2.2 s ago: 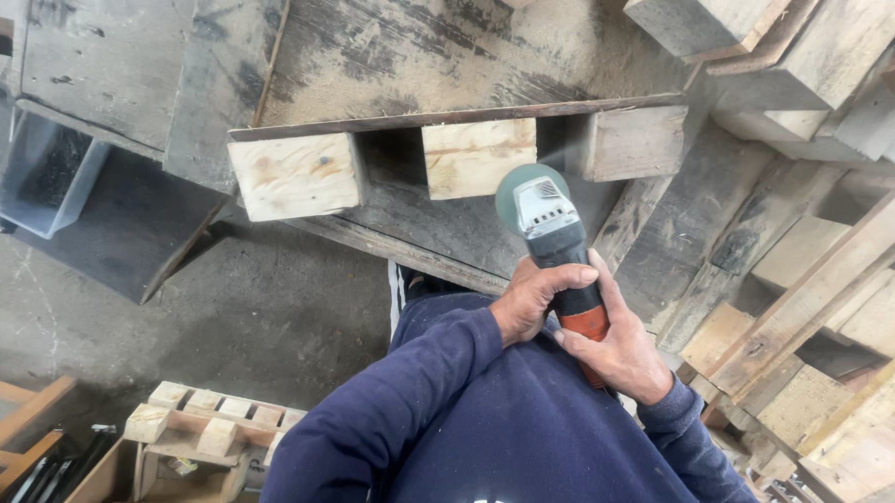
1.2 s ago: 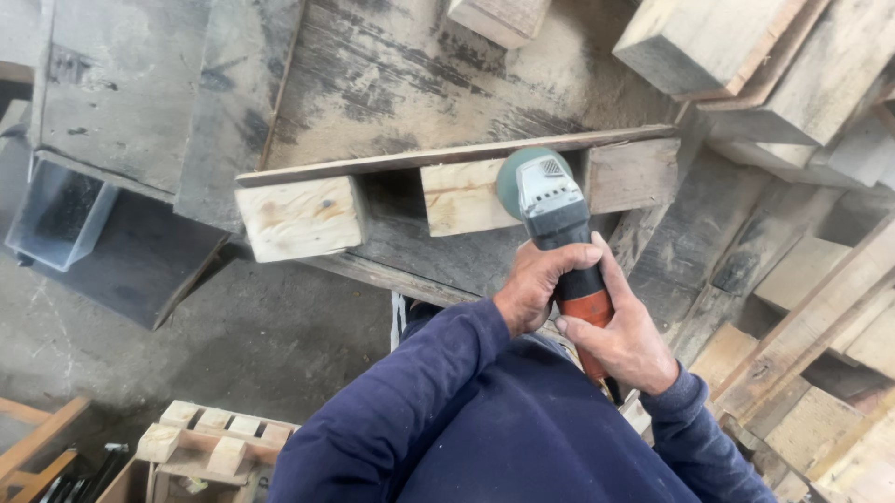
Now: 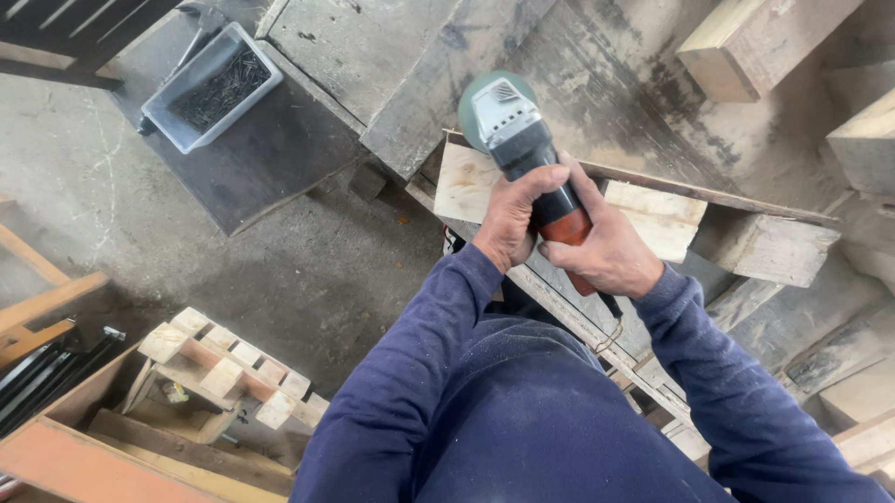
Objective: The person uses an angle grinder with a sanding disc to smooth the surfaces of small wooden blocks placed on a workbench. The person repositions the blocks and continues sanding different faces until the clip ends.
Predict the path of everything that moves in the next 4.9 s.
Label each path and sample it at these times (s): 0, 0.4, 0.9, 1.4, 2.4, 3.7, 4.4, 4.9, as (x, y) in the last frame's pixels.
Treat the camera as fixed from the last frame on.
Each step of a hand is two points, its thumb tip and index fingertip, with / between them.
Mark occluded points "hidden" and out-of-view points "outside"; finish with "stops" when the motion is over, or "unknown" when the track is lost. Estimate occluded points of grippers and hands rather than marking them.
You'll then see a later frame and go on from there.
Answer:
orange and black angle grinder: (530, 163) (572, 174) (664, 217) (763, 245) (839, 293) (873, 360) (822, 391) (737, 398)
left hand: (556, 172)/(558, 160) (596, 185)/(599, 174) (696, 234)/(691, 217) (798, 268)/(781, 250) (877, 321)/(850, 302) outside (865, 423)/(845, 407) (773, 428)/(755, 409)
right hand: (548, 250)/(566, 154) (590, 263)/(607, 168) (665, 298)/(694, 216) (752, 325)/(798, 246) (822, 377)/(854, 303) (844, 429)/outside (795, 458)/(846, 402) (716, 474)/(759, 406)

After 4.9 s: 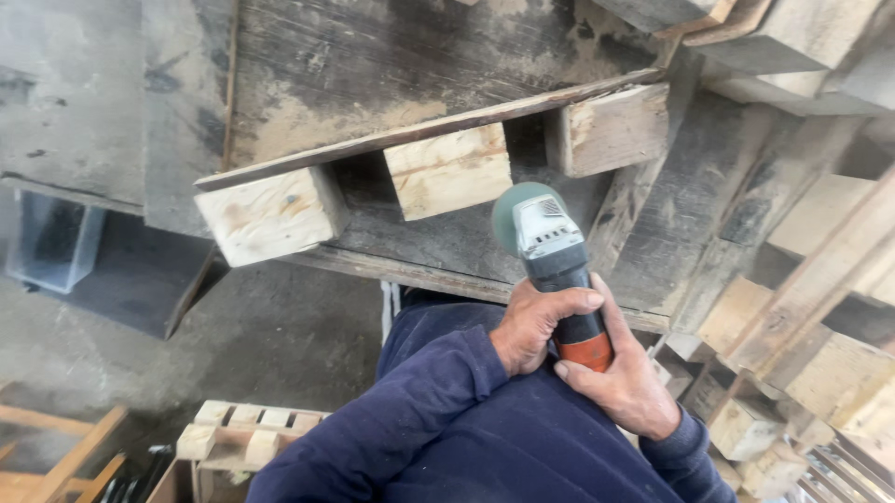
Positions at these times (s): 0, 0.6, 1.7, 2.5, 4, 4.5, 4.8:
orange and black angle grinder: (562, 279) (540, 259) (548, 282) (531, 304) (631, 284) (664, 240) (674, 238)
left hand: (590, 296)/(586, 282) (567, 272)/(570, 256) (571, 295)/(571, 279) (549, 320)/(550, 303) (654, 307)/(648, 288) (692, 255)/(686, 248) (708, 256)/(696, 241)
right hand: (562, 366)/(599, 276) (536, 343)/(579, 250) (530, 369)/(581, 278) (513, 389)/(565, 306) (609, 361)/(665, 288) (651, 321)/(702, 240) (666, 319)/(711, 234)

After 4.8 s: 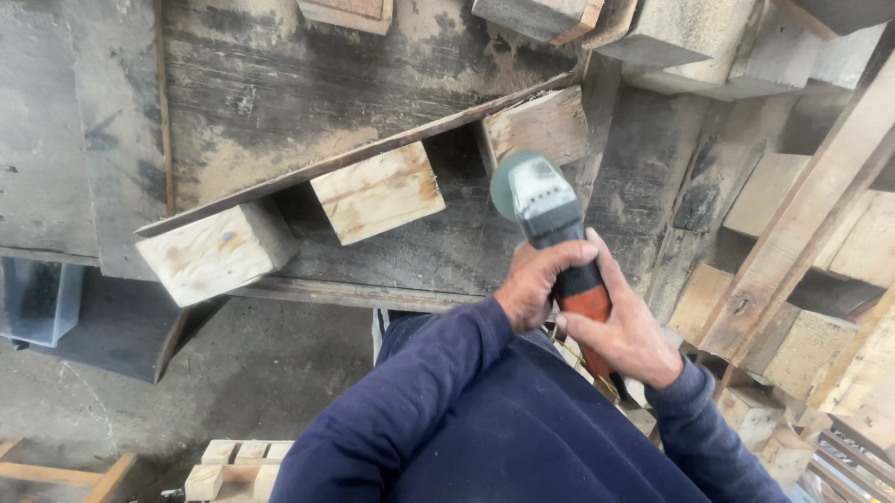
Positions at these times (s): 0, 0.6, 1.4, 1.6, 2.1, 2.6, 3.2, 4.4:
orange and black angle grinder: (559, 238) (561, 201) (601, 192) (610, 201) (618, 175) (633, 172) (591, 176) (627, 163)
left hand: (587, 252)/(586, 236) (588, 209)/(589, 201) (636, 205)/(632, 195) (643, 197)/(638, 186) (654, 190)/(647, 184) (666, 173)/(660, 165) (625, 178)/(618, 170) (662, 166)/(654, 162)
right hand: (561, 319)/(595, 227) (576, 286)/(602, 193) (613, 278)/(641, 187) (619, 277)/(641, 182) (627, 259)/(656, 172) (639, 251)/(670, 161) (618, 256)/(624, 160) (638, 245)/(663, 150)

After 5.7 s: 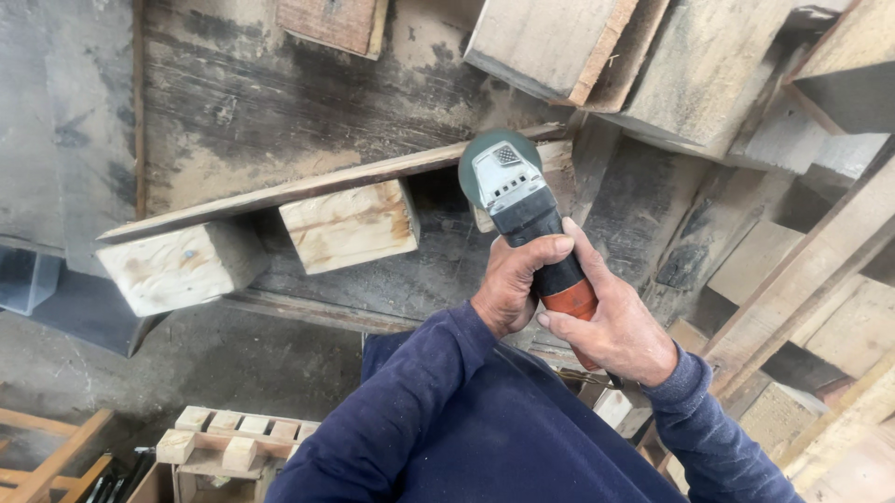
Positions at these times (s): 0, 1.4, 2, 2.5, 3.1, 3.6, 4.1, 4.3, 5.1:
orange and black angle grinder: (534, 231) (584, 298) (617, 268) (599, 295) (540, 307) (592, 308) (563, 286) (528, 271) (537, 287)
left hand: (561, 244)/(565, 232) (611, 319)/(611, 305) (643, 287)/(644, 275) (624, 314)/(625, 299) (566, 327)/(569, 311) (616, 328)/(619, 310) (590, 310)/(588, 284) (554, 291)/(556, 274) (563, 306)/(567, 289)
right hand: (545, 319)/(573, 216) (573, 376)/(622, 297) (596, 344)/(655, 267) (582, 370)/(636, 291) (541, 384)/(576, 296) (576, 380)/(627, 300) (558, 372)/(604, 283) (531, 364)/(569, 268) (542, 371)/(578, 281)

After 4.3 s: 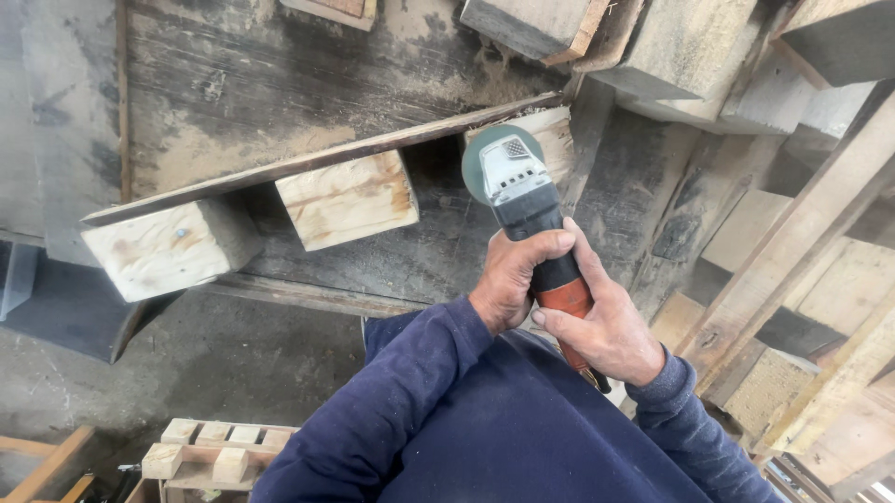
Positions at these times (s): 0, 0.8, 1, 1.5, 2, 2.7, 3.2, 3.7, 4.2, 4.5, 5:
orange and black angle grinder: (534, 225) (543, 243) (563, 243) (586, 242) (612, 230) (523, 244) (547, 236) (587, 225) (606, 219) (547, 231) (536, 241)
left hand: (563, 239)/(562, 227) (572, 256)/(573, 244) (590, 257)/(591, 241) (613, 257)/(614, 246) (643, 247)/(642, 232) (549, 259)/(551, 244) (573, 250)/(577, 240) (613, 235)/(615, 228) (633, 231)/(631, 224) (573, 242)/(576, 230) (560, 253)/(567, 243)
right hand: (543, 317)/(575, 220) (552, 326)/(583, 236) (564, 323)/(603, 235) (582, 322)/(625, 237) (592, 312)/(650, 229) (529, 329)/(564, 238) (552, 321)/(589, 231) (580, 303)/(625, 221) (588, 295)/(641, 214) (550, 315)/(589, 225) (541, 327)/(575, 237)

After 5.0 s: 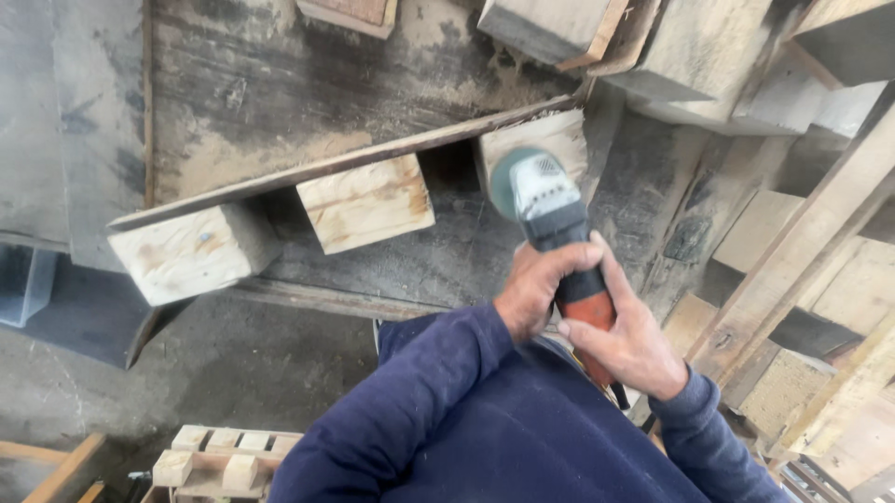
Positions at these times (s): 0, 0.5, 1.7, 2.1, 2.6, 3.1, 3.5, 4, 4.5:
orange and black angle grinder: (562, 240) (577, 263) (618, 206) (620, 210) (624, 252) (629, 230) (627, 251) (628, 254) (551, 264)
left hand: (588, 253)/(593, 243) (607, 274)/(606, 261) (649, 221)/(646, 215) (654, 237)/(649, 229) (661, 248)/(658, 241) (659, 259)/(654, 252) (658, 260)/(655, 253) (656, 274)/(654, 263) (586, 279)/(580, 264)
right hand: (567, 327)/(601, 237) (577, 343)/(610, 253) (614, 293)/(656, 209) (610, 299)/(660, 220) (610, 317)/(661, 235) (615, 318)/(661, 247) (608, 322)/(662, 247) (605, 329)/(658, 257) (563, 341)/(583, 254)

